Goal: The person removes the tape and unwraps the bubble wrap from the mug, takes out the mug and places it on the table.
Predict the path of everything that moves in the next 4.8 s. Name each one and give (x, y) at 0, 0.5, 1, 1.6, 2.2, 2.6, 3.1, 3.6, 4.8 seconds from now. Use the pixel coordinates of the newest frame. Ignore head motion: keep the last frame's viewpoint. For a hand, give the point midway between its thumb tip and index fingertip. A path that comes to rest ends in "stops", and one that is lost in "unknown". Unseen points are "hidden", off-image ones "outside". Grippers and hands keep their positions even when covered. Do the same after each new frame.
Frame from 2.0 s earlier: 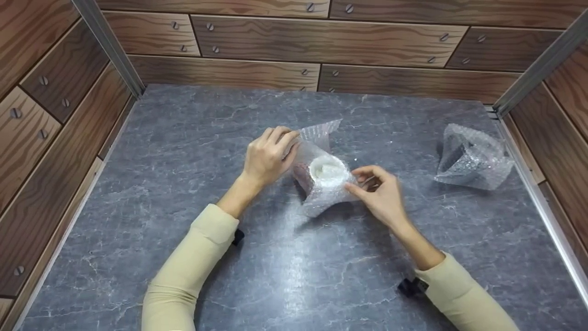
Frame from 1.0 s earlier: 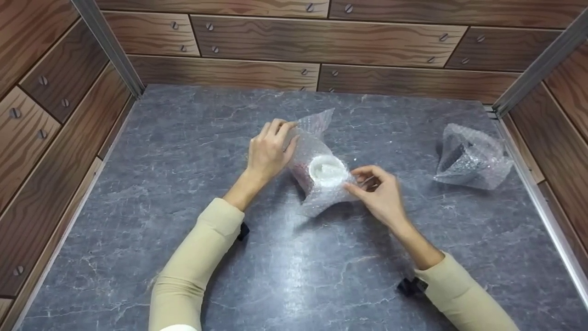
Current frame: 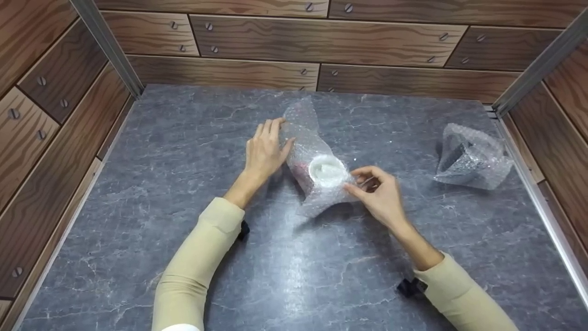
left hand: (298, 136) (297, 135) (298, 145) (312, 166) (320, 176) stops

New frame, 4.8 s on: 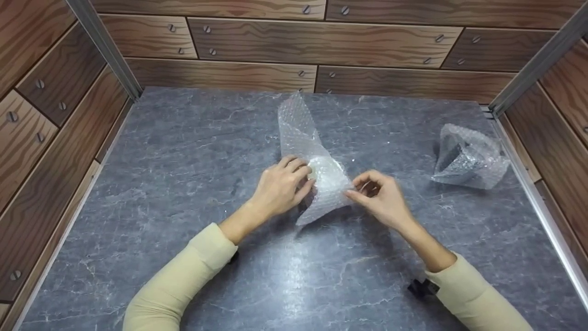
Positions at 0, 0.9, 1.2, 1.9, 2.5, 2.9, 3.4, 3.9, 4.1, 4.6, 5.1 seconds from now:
clear bubble wrap sheet: (319, 171) (319, 174) (319, 176) (321, 182) stops
right hand: (356, 195) (361, 209) (363, 214) (361, 224) (355, 238) (353, 241) (352, 242) (352, 242) (354, 241) (356, 225) (350, 206)

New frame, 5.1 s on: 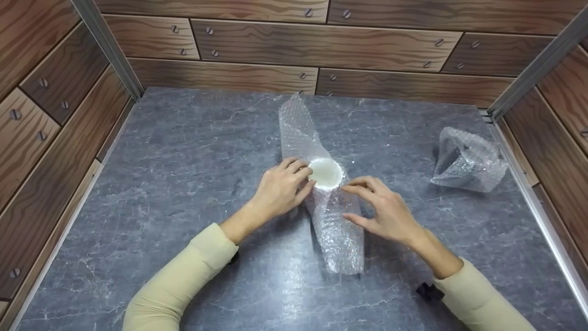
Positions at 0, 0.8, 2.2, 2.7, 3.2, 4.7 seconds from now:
left hand: (321, 181) (321, 180) (336, 195) (335, 195) (335, 193) (314, 189)
right hand: (349, 207) (343, 194) stops

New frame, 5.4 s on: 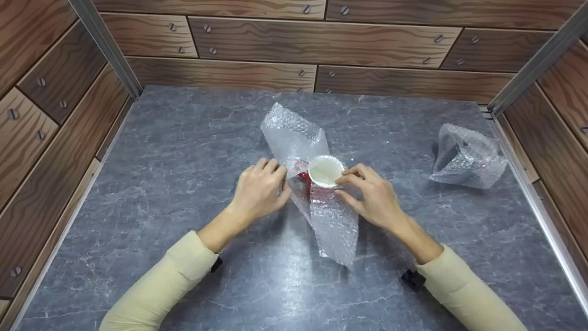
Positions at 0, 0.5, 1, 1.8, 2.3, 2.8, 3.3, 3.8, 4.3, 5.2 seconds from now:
clear bubble wrap sheet: (315, 186) (312, 185) (309, 186) (304, 186) (301, 186) stops
left hand: (291, 185) (283, 184) (278, 176) (278, 188) (266, 196) (261, 200) (259, 205) (257, 207) (260, 205) (298, 178)

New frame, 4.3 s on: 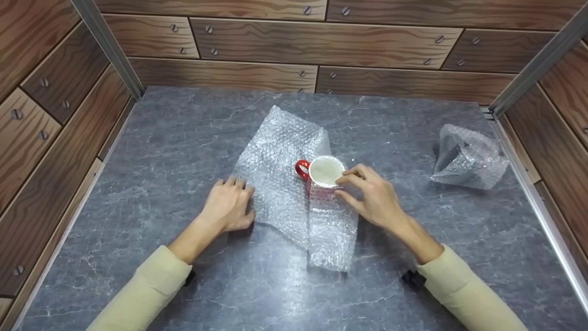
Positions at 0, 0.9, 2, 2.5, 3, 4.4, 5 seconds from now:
left hand: (260, 205) (298, 178) (313, 165) stops
right hand: (343, 193) (343, 193) (343, 193) (338, 191) (326, 195) stops

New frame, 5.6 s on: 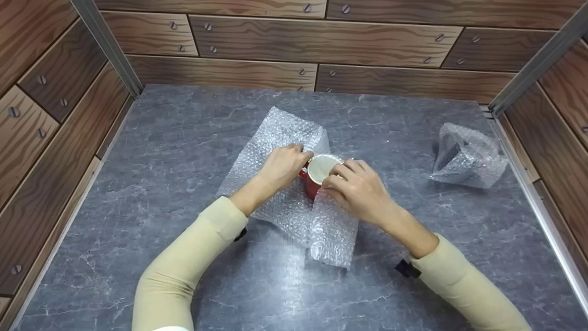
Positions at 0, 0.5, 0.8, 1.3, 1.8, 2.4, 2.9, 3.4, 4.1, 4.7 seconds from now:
clear bubble wrap sheet: (299, 187) (299, 186) (299, 187) (300, 187) (301, 187) (303, 187) (307, 187) (309, 187) (312, 189) (315, 191)
right hand: (332, 192) (338, 191) (343, 191) (350, 192) (360, 196) (375, 192) (389, 192) (397, 194) (404, 199) (406, 205)

